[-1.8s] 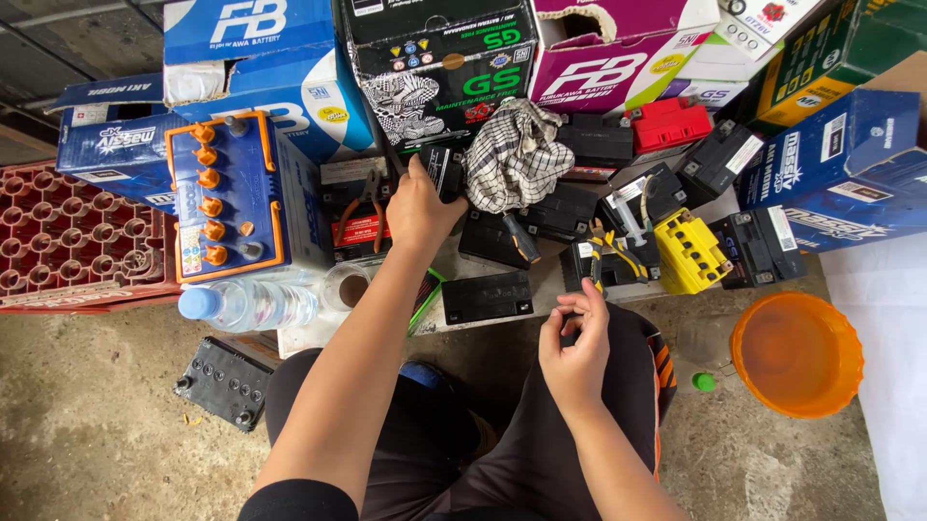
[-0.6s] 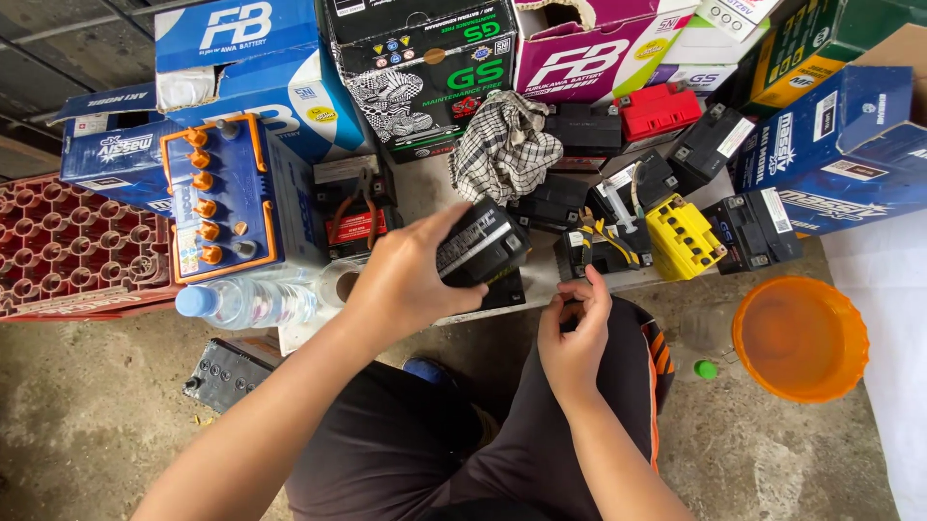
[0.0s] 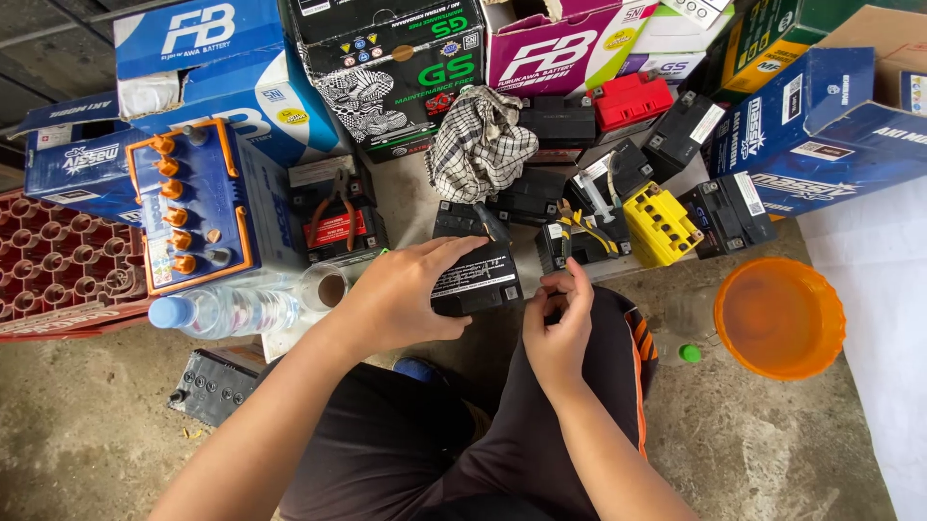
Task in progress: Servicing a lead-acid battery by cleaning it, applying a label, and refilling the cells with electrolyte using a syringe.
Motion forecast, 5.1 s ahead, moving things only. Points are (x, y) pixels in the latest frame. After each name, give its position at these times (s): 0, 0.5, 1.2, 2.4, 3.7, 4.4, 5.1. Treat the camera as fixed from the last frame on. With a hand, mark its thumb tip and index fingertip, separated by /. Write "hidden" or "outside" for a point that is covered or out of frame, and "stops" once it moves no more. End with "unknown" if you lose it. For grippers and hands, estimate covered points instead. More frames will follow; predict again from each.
yellow and black cutting pliers: (578, 232) (578, 232) (578, 232) (578, 232) (563, 301) (517, 336) (563, 306)
left hand: (463, 328)/(481, 239) (457, 337)/(420, 215) (409, 355)/(383, 299) (434, 341)/(392, 274) (453, 300)/(440, 252) (456, 328)/(409, 249) (457, 324)/(411, 244)
right hand: (543, 291)/(569, 258) (545, 291)/(568, 258) (567, 279)/(596, 246) (560, 279)/(606, 216) (558, 332)/(544, 273) (509, 385)/(510, 313) (539, 336)/(562, 278)

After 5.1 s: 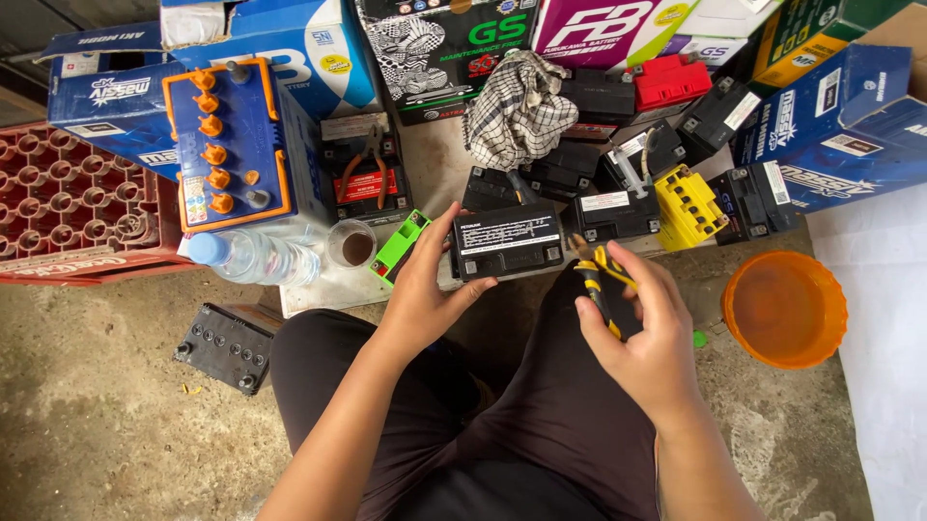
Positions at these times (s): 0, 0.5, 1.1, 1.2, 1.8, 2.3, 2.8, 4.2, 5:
black battery cover strip with white label: (507, 232) (507, 232) (516, 227) (519, 225) (523, 224) (521, 223) (513, 209) (412, 243) (411, 246)
yellow and black cutting pliers: (598, 276) (617, 251) (612, 217) (612, 214) (612, 208) (611, 210) (599, 231) (570, 261) (630, 236)
left hand: (495, 285)/(456, 201) (519, 268)/(489, 190) (542, 228)/(532, 193) (544, 228)/(533, 194) (539, 233)/(535, 186) (544, 243)/(538, 189) (533, 214)/(537, 188) (410, 258)/(405, 236) (408, 256)/(409, 231)
right hand: (581, 299)/(611, 243) (606, 265)/(607, 218) (620, 240)/(600, 204) (615, 238)/(597, 203) (613, 240)/(589, 203) (612, 234)/(596, 200) (585, 263)/(589, 212) (553, 289)/(598, 220) (607, 266)/(698, 210)

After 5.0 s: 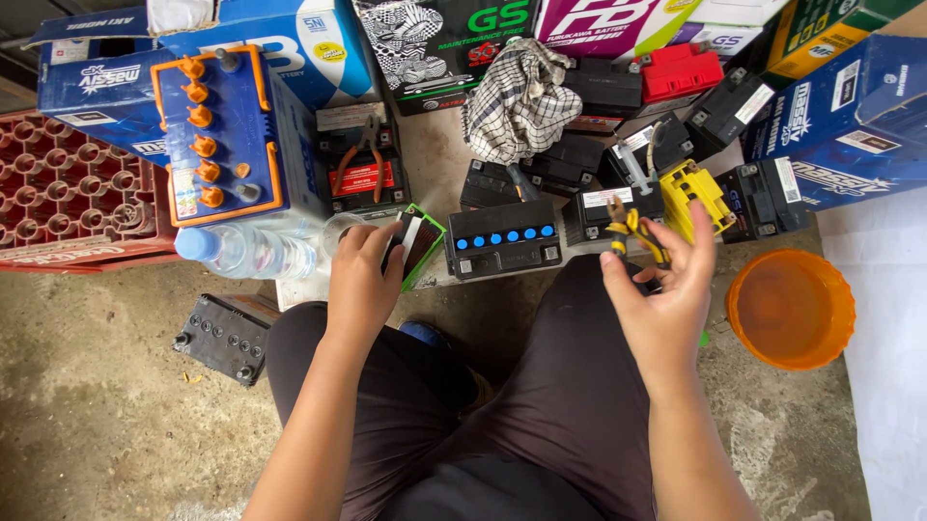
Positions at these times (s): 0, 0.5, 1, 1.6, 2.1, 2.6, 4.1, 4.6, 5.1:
yellow and black cutting pliers: (630, 233) (612, 217) (595, 216) (601, 213) (605, 209) (610, 205) hidden hidden (593, 212)
screwdriver with black and orange handle: (519, 181) (519, 181) (519, 181) (519, 181) (519, 181) (519, 181) (526, 179) (544, 168) (664, 178)
left hand: (401, 250)/(403, 225) (386, 306)/(371, 272) (338, 305)/(314, 280) (366, 341)/(355, 310) (374, 346)/(373, 320) (383, 345)/(382, 321) (392, 265)/(394, 252) (393, 265)/(397, 252) (395, 278)/(389, 262)
right hand: (606, 263)/(703, 206) (597, 232)/(659, 184) (589, 231)/(622, 195) (588, 231)/(614, 202) (585, 227)/(620, 199) (585, 225)/(627, 198) (526, 201)/(532, 175) (551, 185)/(556, 139) (771, 176)/(778, 149)

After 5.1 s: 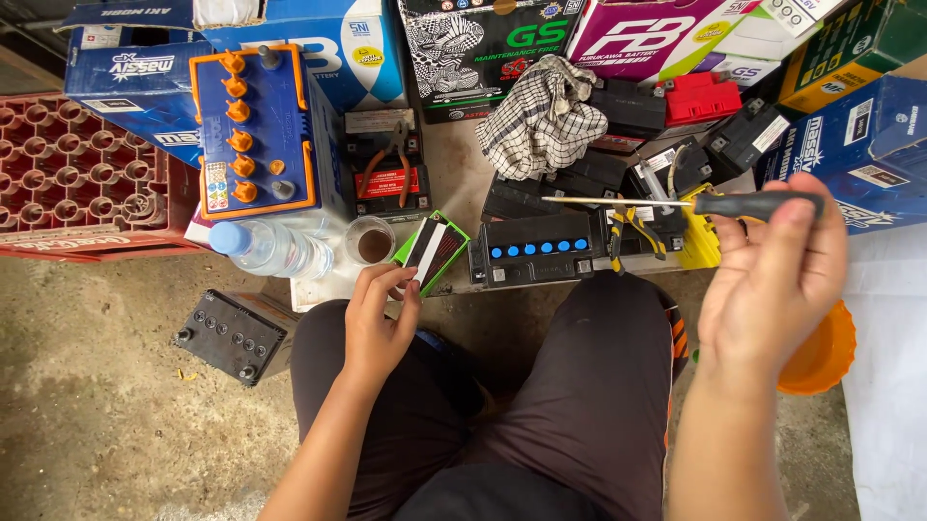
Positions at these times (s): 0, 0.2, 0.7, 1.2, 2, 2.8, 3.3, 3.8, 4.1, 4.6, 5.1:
screwdriver with black and orange handle: (695, 204) (684, 226) (636, 231) (623, 232) (631, 274) (612, 278) (606, 285) (607, 296) (610, 296) (646, 268) (616, 223)
left hand: (416, 286)/(412, 270) (435, 297)/(426, 277) (488, 292)/(481, 259) (489, 291)/(488, 256) (489, 290)/(494, 254) (491, 285)/(495, 248) (478, 268)/(477, 260) (419, 272)/(412, 241) (417, 267)/(415, 231) (423, 264)/(423, 232) (466, 277)/(453, 237)
right hand: (800, 210)/(806, 184) (798, 221)/(801, 194) (713, 221)/(750, 183) (651, 219)/(722, 171) (666, 259)/(725, 263) (668, 263)/(691, 273) (667, 273)/(688, 278) (664, 281)/(696, 284) (664, 283)/(696, 284) (719, 277)/(727, 283) (649, 226)/(692, 218)

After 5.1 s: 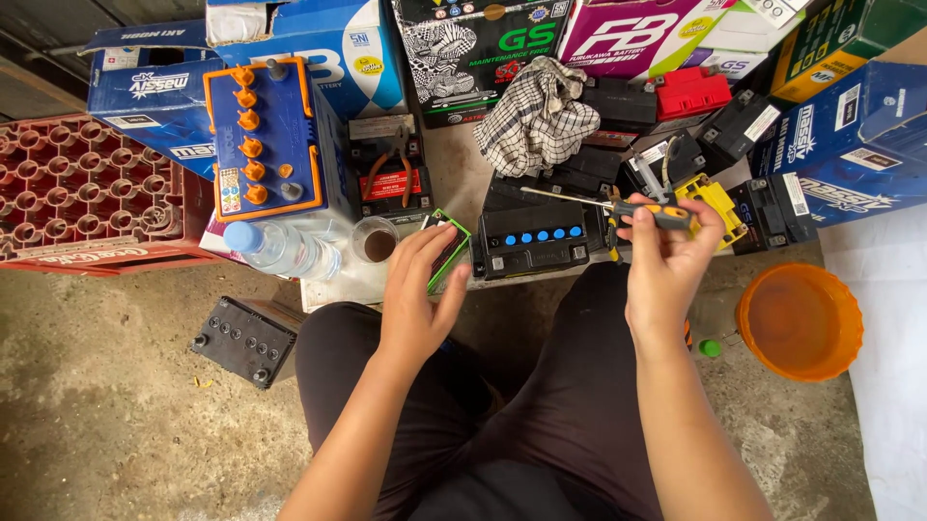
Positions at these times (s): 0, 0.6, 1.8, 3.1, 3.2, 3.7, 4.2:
screwdriver with black and orange handle: (608, 205) (540, 189) (456, 181) stops
clear plastic syringe: (650, 179) (650, 179) (669, 177) (525, 206) (519, 198) (522, 188) (528, 182)
left hand: (469, 265)/(455, 226) (504, 273)/(477, 221) (505, 272)/(481, 219) (492, 214)/(510, 193) (492, 206)/(510, 175) (513, 213)/(515, 150) (516, 212)/(521, 153)
right hand: (643, 213)/(684, 202) (558, 195)/(571, 182) (674, 189)/(696, 155) (523, 189)/(527, 133) stops

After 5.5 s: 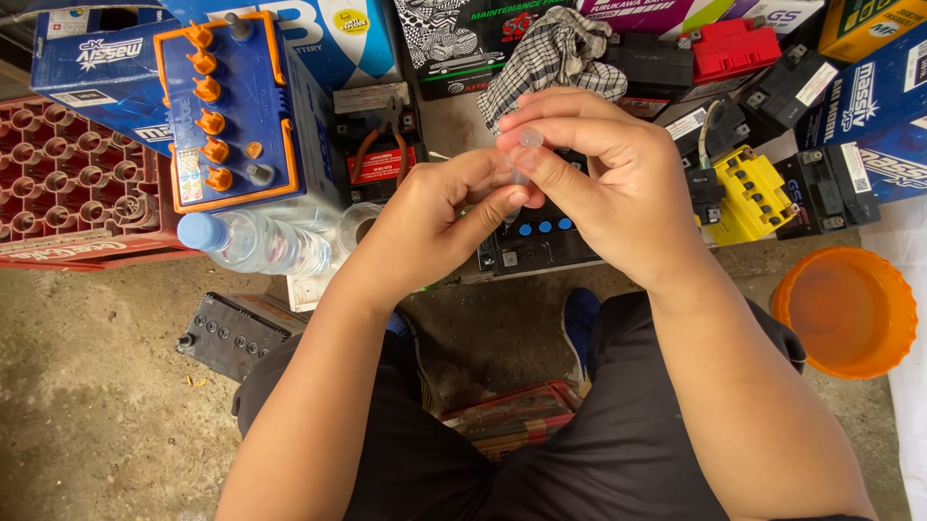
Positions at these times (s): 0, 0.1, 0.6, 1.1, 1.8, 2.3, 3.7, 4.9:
left hand: (522, 200)/(532, 182) (524, 201)/(526, 190) (525, 204)/(532, 184) (522, 200)/(535, 126) (494, 143)/(551, 140) (499, 159)/(545, 121) (505, 158)/(538, 145) (502, 162)/(533, 155)
right hand: (519, 160)/(508, 142) (520, 157)/(510, 141) (518, 149)/(511, 131) (522, 133)/(515, 116) (518, 141)/(509, 137) (511, 151)/(501, 139) (507, 130)/(506, 124) (506, 114)/(504, 100)

